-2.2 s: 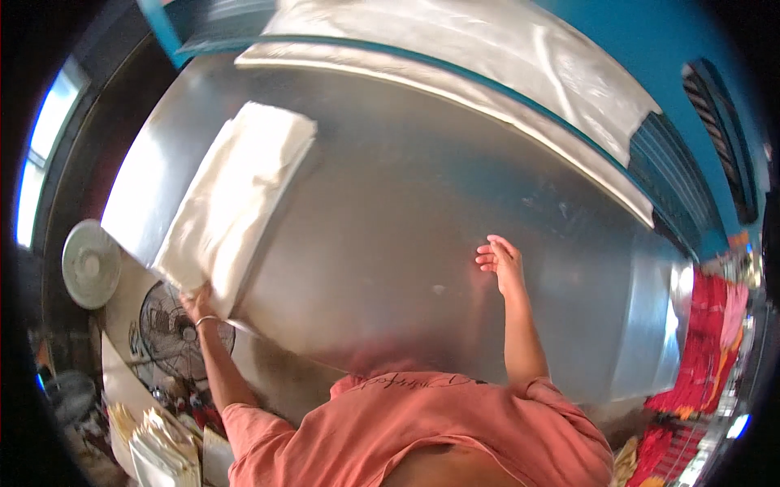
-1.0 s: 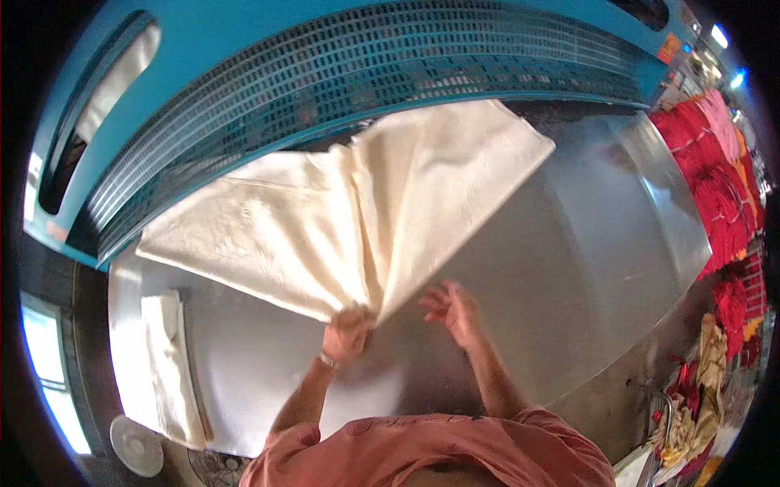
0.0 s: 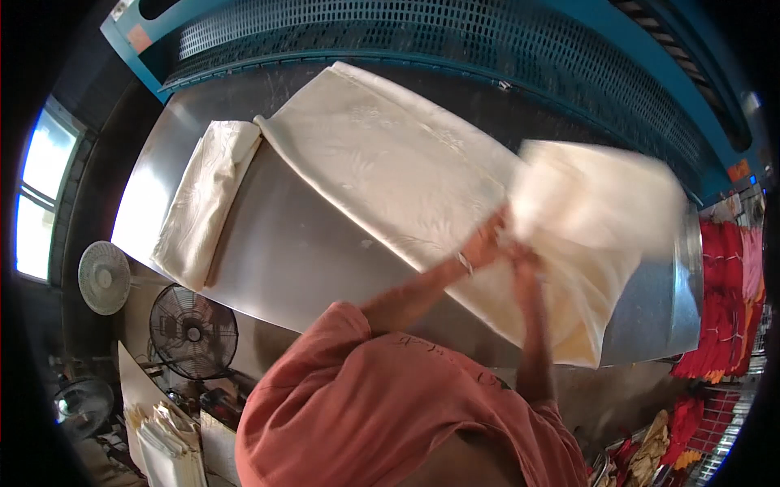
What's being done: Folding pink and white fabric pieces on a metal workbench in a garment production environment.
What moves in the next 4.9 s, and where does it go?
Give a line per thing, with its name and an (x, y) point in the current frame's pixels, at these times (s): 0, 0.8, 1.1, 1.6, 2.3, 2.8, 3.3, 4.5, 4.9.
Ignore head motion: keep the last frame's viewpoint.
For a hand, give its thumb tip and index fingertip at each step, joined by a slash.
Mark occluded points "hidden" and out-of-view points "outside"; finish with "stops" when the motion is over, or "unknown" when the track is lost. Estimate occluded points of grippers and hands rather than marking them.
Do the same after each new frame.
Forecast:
cream satin cloth: (469, 207) (459, 227) (471, 215) (399, 216) (181, 190) (196, 205) stops
cream satin cloth: hidden hidden hidden hidden (399, 79) (399, 79) (399, 79) (433, 193) (450, 205)
left hand: (514, 249)/(506, 215) (408, 182)/(416, 173) (469, 320)/(468, 278) (348, 271)/(337, 263) (169, 245)/(170, 241) (188, 265)/(188, 265) (297, 177)/(299, 166) (360, 249)/(368, 236) (491, 275)/(487, 242)
right hand: (509, 262)/(510, 253) (554, 322)/(554, 322) (548, 239)/(551, 227) (500, 231)/(491, 233) (227, 126)/(231, 132) (221, 212)/(225, 210) (427, 179)/(424, 180) (590, 318)/(590, 309) (521, 250)/(523, 239)

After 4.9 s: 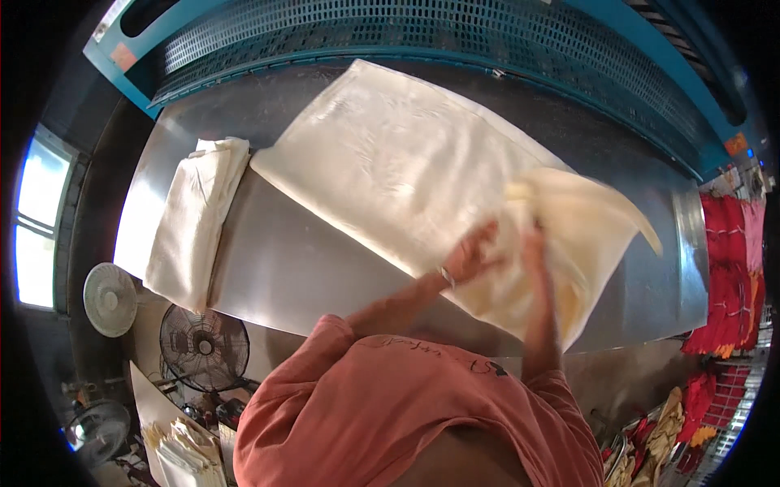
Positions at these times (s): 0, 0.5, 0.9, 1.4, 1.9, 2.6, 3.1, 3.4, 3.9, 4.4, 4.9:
cream satin cloth: (451, 195) (457, 203) (491, 225) (467, 189) (413, 216) (192, 222) stops
cream satin cloth: hidden hidden hidden hidden hidden hidden hidden (399, 63) (436, 75) (474, 143) (462, 199)
left hand: (500, 262)/(493, 229) (296, 175)/(286, 175) (454, 249)/(467, 237) (417, 283)/(422, 276) (354, 262)/(357, 258) (186, 287)/(182, 285) (286, 272)/(272, 248) (414, 204)/(417, 188) (413, 92)/(413, 81) (390, 249)/(404, 243) (438, 282)/(449, 275)
right hand: (527, 235)/(528, 223) (524, 289)/(515, 282) (555, 320)/(560, 320) (472, 224)/(463, 208) (475, 185)/(479, 174) (224, 184)/(228, 185) (464, 200)/(462, 200) (524, 240)/(518, 236) (510, 253)/(507, 247) (538, 229)/(528, 223) (628, 319)/(633, 319)

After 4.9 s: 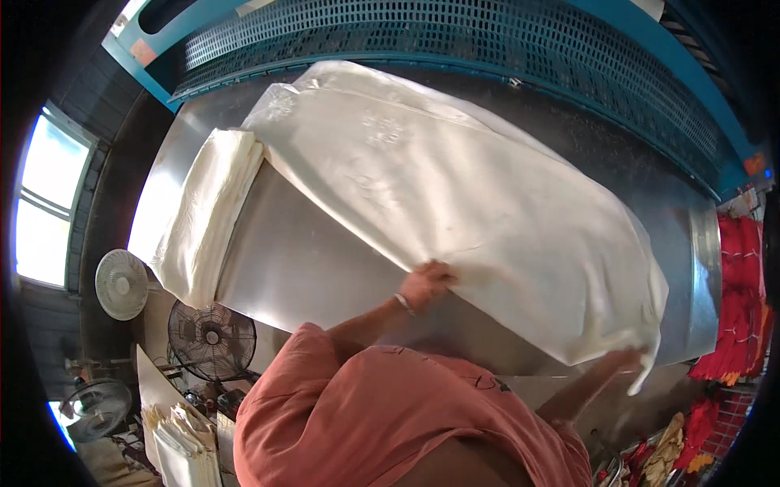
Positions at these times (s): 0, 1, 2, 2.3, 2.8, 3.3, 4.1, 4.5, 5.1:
stack of folded cream cloths: (210, 215) (210, 215) (210, 215) (210, 215) (210, 215) (212, 219) (206, 267) (170, 379) outside
cream satin cloth: (469, 207) (442, 207) (372, 226) (224, 236) (173, 223) hidden hidden hidden hidden
left hand: (442, 290)/(453, 284) (405, 198)/(412, 195) (367, 269)/(368, 261) (236, 271)/(241, 262) (196, 283)/(190, 281) (197, 279)/(205, 281) (165, 281)/(175, 275) (126, 300)/(145, 296) (208, 441)/(218, 444)
right hand: (635, 342)/(640, 342) (544, 318)/(549, 313) (491, 211)/(479, 210) (357, 137)/(361, 131) (242, 170)/(250, 173) (257, 152)/(275, 150) (281, 304)/(290, 298) (234, 444)/(245, 439) outside

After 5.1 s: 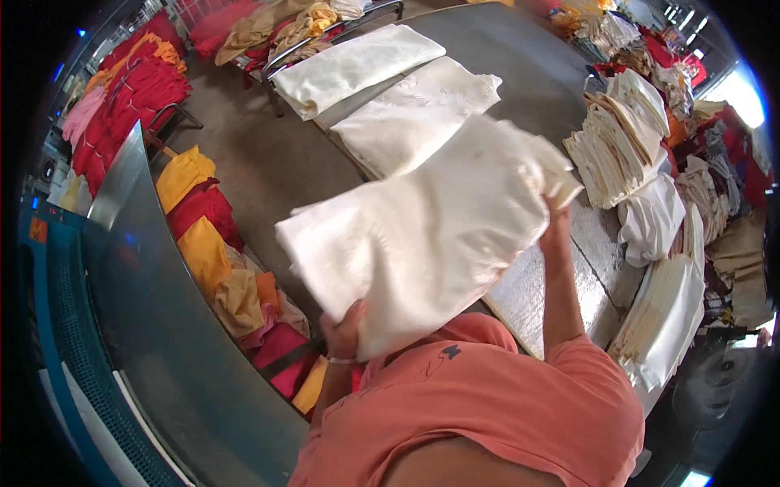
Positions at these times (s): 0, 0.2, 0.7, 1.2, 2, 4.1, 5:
stack of folded cream cloths: (427, 231) (471, 184) (451, 169) (468, 168) hidden hidden hidden
cream cloth with red lettering: (149, 429) (149, 429) (149, 429) (149, 429) (149, 429) outside (251, 484)
left hand: (358, 304)/(358, 295) (417, 239)/(415, 239) (400, 212)/(399, 215) (418, 229)/(406, 224) outside outside (304, 450)/(304, 446)
right hand: (543, 192)/(541, 180) (566, 176)/(564, 170) (527, 167)/(528, 166) (553, 143)/(554, 141) (235, 412)/(241, 408) (239, 391)/(236, 396) (255, 475)/(257, 479)

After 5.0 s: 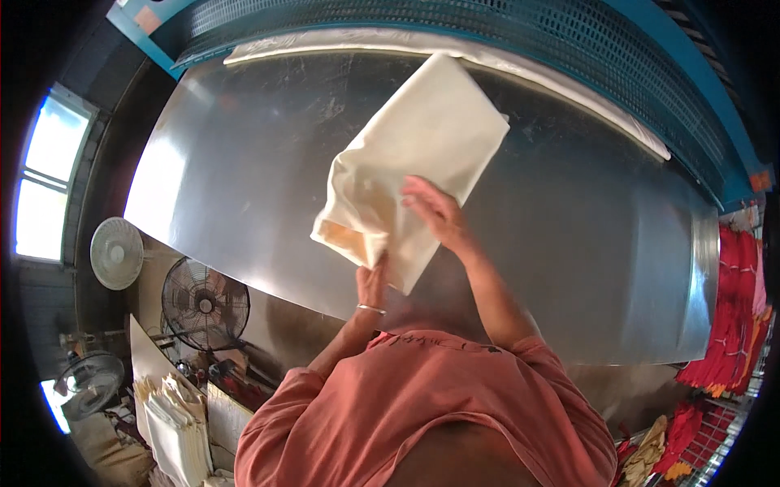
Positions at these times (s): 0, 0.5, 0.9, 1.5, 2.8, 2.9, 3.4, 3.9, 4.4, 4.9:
cream cloth with red lettering: (412, 168) (352, 173) (237, 165) (225, 171) stops
cream cloth with leaf pattern: (469, 51) (469, 51) (469, 51) (469, 51) (444, 206) (463, 219) (501, 198) (470, 192) (495, 203) (463, 205)
left hand: (380, 258)/(384, 253) (306, 224)/(309, 219) (206, 231)/(202, 229) (366, 85)/(371, 76) (335, 227)/(341, 222) (395, 276)/(405, 269) (440, 143)/(437, 130) (347, 133)/(344, 135) (488, 297)/(488, 275) (419, 260)/(419, 257)
right hand: (414, 200)/(409, 182) (411, 134)/(419, 138) (270, 129)/(274, 135) (517, 205)/(524, 201) (609, 326)/(625, 323) (637, 336)/(648, 336) (480, 234)/(489, 214) (583, 329)/(587, 329) (495, 224)/(495, 204) (536, 222)/(529, 221)

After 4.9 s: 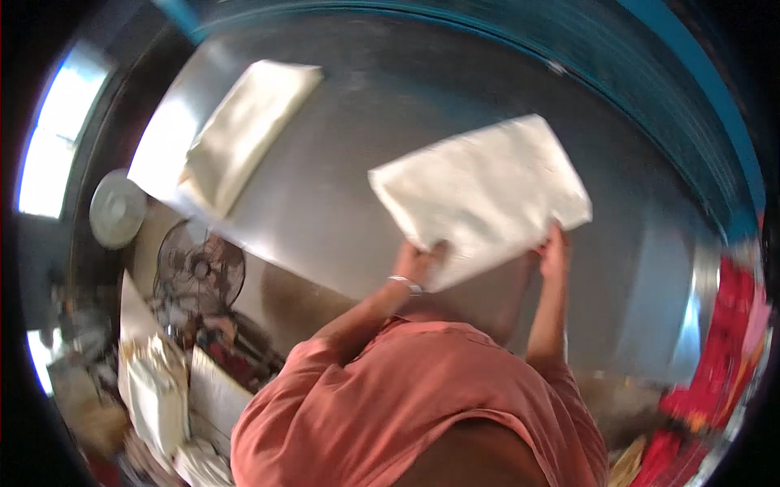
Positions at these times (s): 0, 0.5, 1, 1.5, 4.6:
cream cloth with leaf pattern: (481, 197) (280, 130) (237, 142) stops
cream satin cloth: hidden hidden hidden (322, 9) (545, 228)
left hand: (437, 246)/(436, 242) (233, 183)/(234, 179) (220, 198)/(213, 197) (211, 207)/(183, 207) (514, 251)/(524, 233)
right hand: (552, 223)/(545, 221) (331, 73)/(332, 79) (273, 138)/(279, 141) (351, 150)/(353, 148) (563, 353)/(562, 350)

